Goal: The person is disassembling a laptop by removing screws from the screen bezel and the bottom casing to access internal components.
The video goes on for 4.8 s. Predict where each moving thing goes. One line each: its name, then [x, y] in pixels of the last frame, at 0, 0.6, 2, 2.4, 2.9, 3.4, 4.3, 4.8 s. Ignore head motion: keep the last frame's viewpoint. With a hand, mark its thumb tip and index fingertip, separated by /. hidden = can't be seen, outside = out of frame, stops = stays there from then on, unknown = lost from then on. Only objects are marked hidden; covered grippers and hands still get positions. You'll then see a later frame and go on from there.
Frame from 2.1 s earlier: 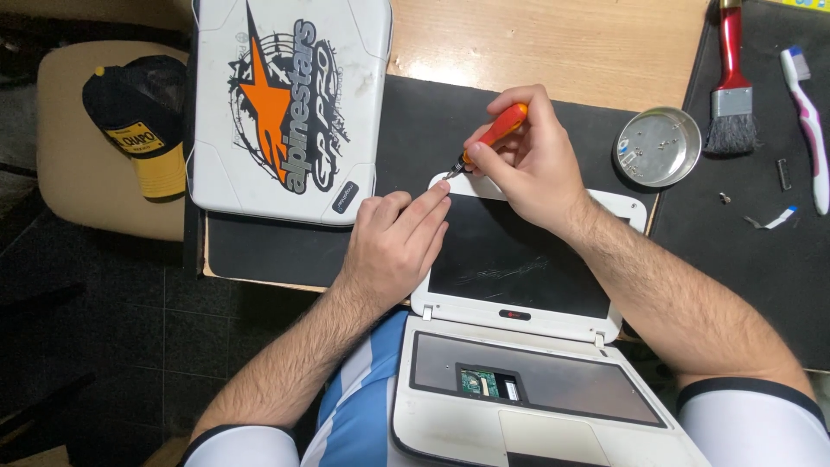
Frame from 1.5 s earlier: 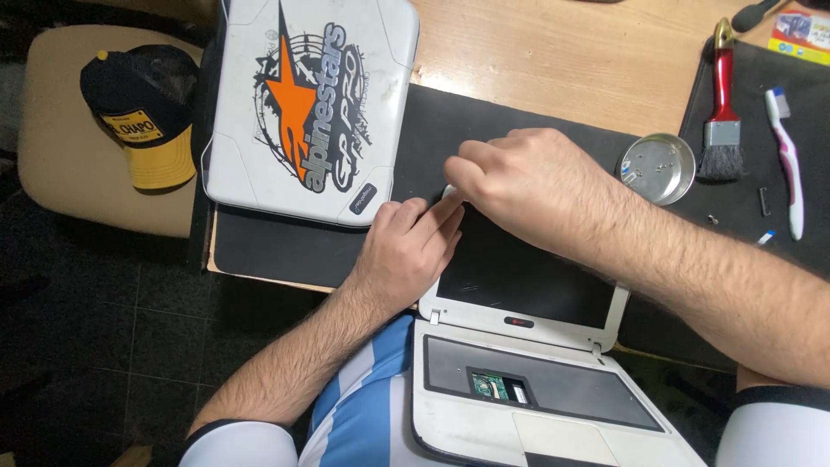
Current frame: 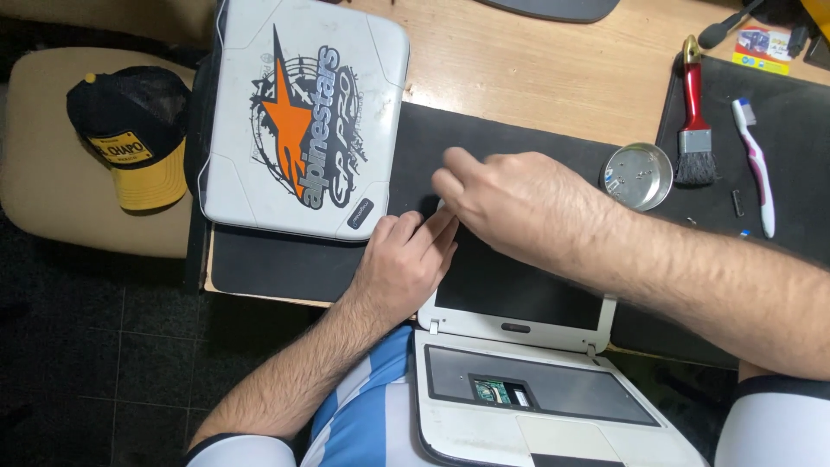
right hand: [470, 193]/[473, 190] [461, 206]/[458, 189] [456, 209]/[452, 188] [464, 197]/[462, 192] [467, 185]/[473, 187] [467, 189]/[464, 188] [473, 192]/[474, 192] [478, 197]/[470, 187]

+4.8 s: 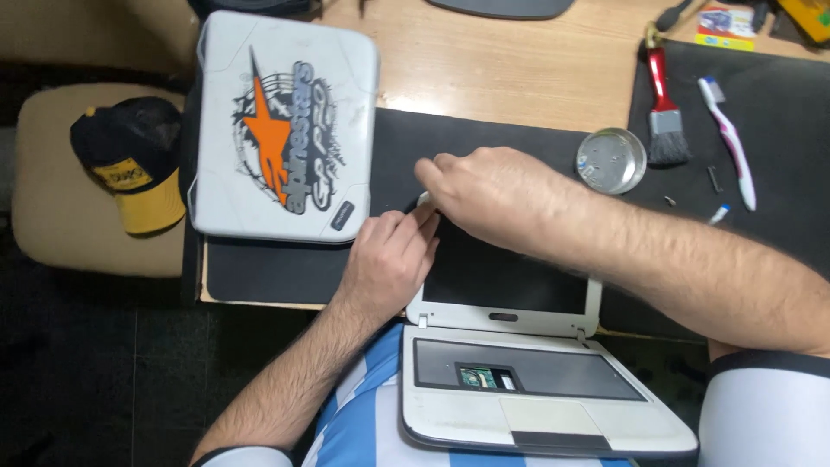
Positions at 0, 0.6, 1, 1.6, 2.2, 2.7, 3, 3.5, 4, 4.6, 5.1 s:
red and orange screwdriver: hidden [695, 171] [676, 164] [696, 160] [686, 158] [703, 156] [713, 183] [710, 176] [725, 179] [746, 286] [785, 369]
left hand: [434, 241]/[430, 227] [468, 216]/[463, 203] [560, 253]/[574, 229] [563, 254]/[570, 232] [559, 248]/[575, 230] [557, 246]/[577, 230] [557, 247]/[579, 230] [509, 162]/[538, 148] [395, 263]/[398, 247] [410, 333]/[427, 253] [412, 336]/[407, 330]
right hand: [452, 193]/[444, 184] [680, 156]/[677, 162] [661, 152]/[680, 151] [685, 149]/[703, 144] [673, 151]/[687, 145] [690, 149]/[706, 143] [706, 175]/[720, 173] [689, 168]/[720, 170] [701, 169]/[710, 169] [725, 283]/[699, 290] [718, 393]/[733, 362]

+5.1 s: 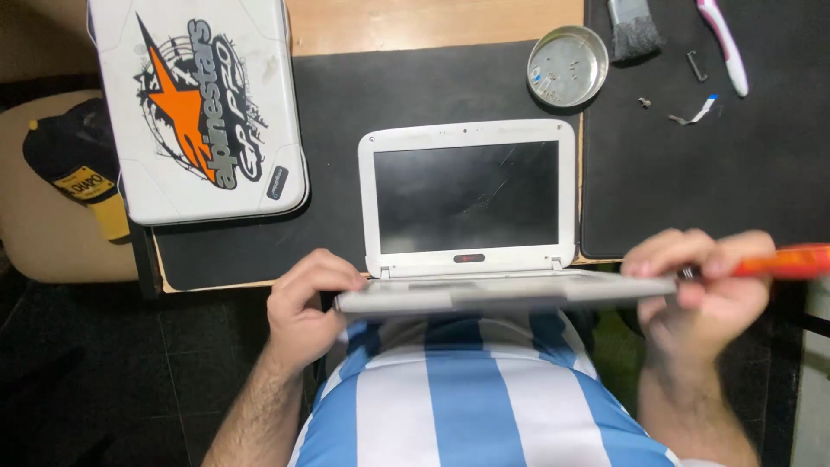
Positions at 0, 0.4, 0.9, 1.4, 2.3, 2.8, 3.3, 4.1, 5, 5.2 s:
small white and black laptop: [477, 266] [452, 212] [451, 208] [439, 192] [436, 191] [440, 183] [438, 180] [429, 130] stops
red and orange screwdriver: [768, 265] [651, 163] [606, 175] [603, 143] [648, 52] [666, 46] [687, 47] [588, 146] [552, 189] [550, 190]
left hand: [363, 293]/[360, 288] [335, 210]/[335, 209] [383, 265]/[333, 201] [374, 242]/[325, 182] [473, 249]/[476, 133] [425, 235]/[494, 137] [543, 259]/[544, 146] [422, 258]/[459, 231] [477, 206]/[476, 207] [478, 206]/[477, 206]
right hand: [691, 302]/[715, 267] [566, 180]/[618, 179] [547, 198]/[583, 197] [546, 172]/[571, 149] [614, 50]/[641, 39] [644, 32]/[666, 33] [673, 30]/[685, 34] [558, 156]/[586, 137] [525, 197]/[551, 176] [521, 198]/[546, 179]

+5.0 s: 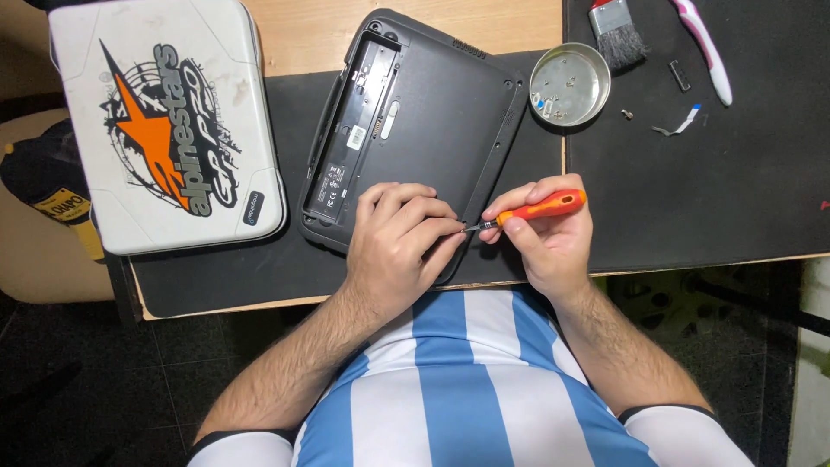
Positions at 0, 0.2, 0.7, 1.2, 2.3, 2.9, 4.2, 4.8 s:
small white and black laptop: [415, 145] [415, 144] [413, 146] [410, 149] [409, 151] [410, 150] [399, 152] [399, 153]
red and orange screwdriver: [534, 210] [532, 211] [518, 229] [509, 230] [511, 228] [504, 226] [472, 230] hidden
left hand: [460, 228]/[458, 229] [460, 228]/[459, 228] [441, 241]/[443, 228] [438, 235]/[444, 228] [436, 237]/[444, 228] [437, 236]/[444, 227] [425, 238]/[436, 232] [427, 238]/[436, 233]
right hand: [507, 219]/[533, 197] [502, 220]/[528, 200] [484, 230]/[511, 212] [478, 228]/[501, 211] [480, 227]/[506, 208] [470, 223]/[485, 216] [487, 239]/[507, 231] [467, 223]/[503, 239]

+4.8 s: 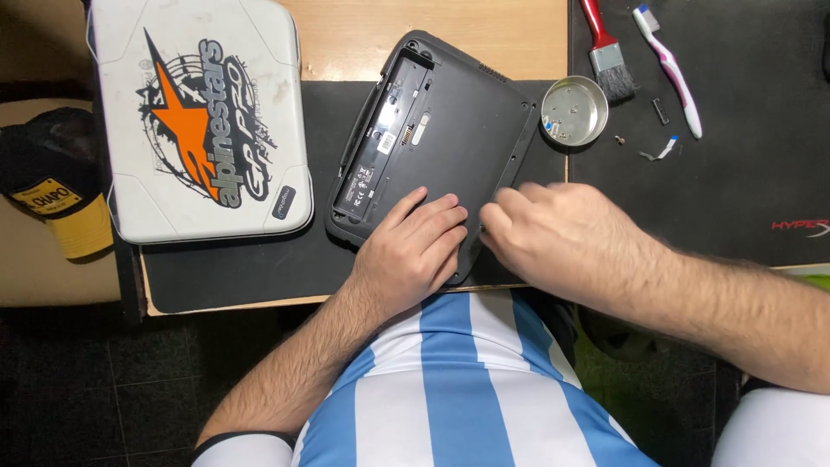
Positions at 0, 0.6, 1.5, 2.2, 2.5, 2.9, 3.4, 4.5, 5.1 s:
red and orange screwdriver: hidden hidden hidden hidden hidden hidden hidden [540, 245] [630, 141]
left hand: [453, 236]/[461, 232] [453, 235]/[460, 231] [455, 237]/[462, 232] [457, 241]/[465, 231] [459, 241]/[466, 231] [458, 241]/[465, 232] [458, 240]/[465, 231] [457, 238]/[465, 226] [506, 221]/[514, 158]
right hand: [489, 224]/[524, 239] [486, 229]/[524, 241] [527, 221]/[523, 243] [509, 228]/[508, 221] [513, 227]/[514, 223] [510, 229]/[508, 226] [507, 234]/[499, 228] [529, 245]/[526, 239] [616, 125]/[616, 130]

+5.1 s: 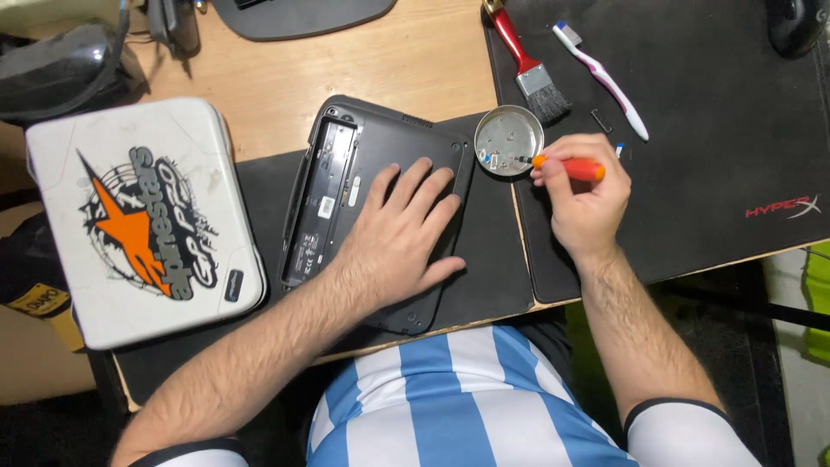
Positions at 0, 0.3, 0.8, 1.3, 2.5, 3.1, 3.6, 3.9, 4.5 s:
red and orange screwdriver: [564, 166] [560, 168] [559, 169] [565, 169] [538, 188] [514, 185] stops
left hand: [459, 262]/[454, 201] [458, 259]/[453, 199] [447, 240]/[443, 181] [459, 219]/[453, 175] [461, 212]/[456, 181] [444, 224]/[441, 193] stops
right hand: [546, 153]/[550, 157] [540, 155]/[547, 159] [541, 156]/[548, 160] [560, 156]/[562, 159] [530, 179]/[534, 176] [500, 184]/[509, 179] stops

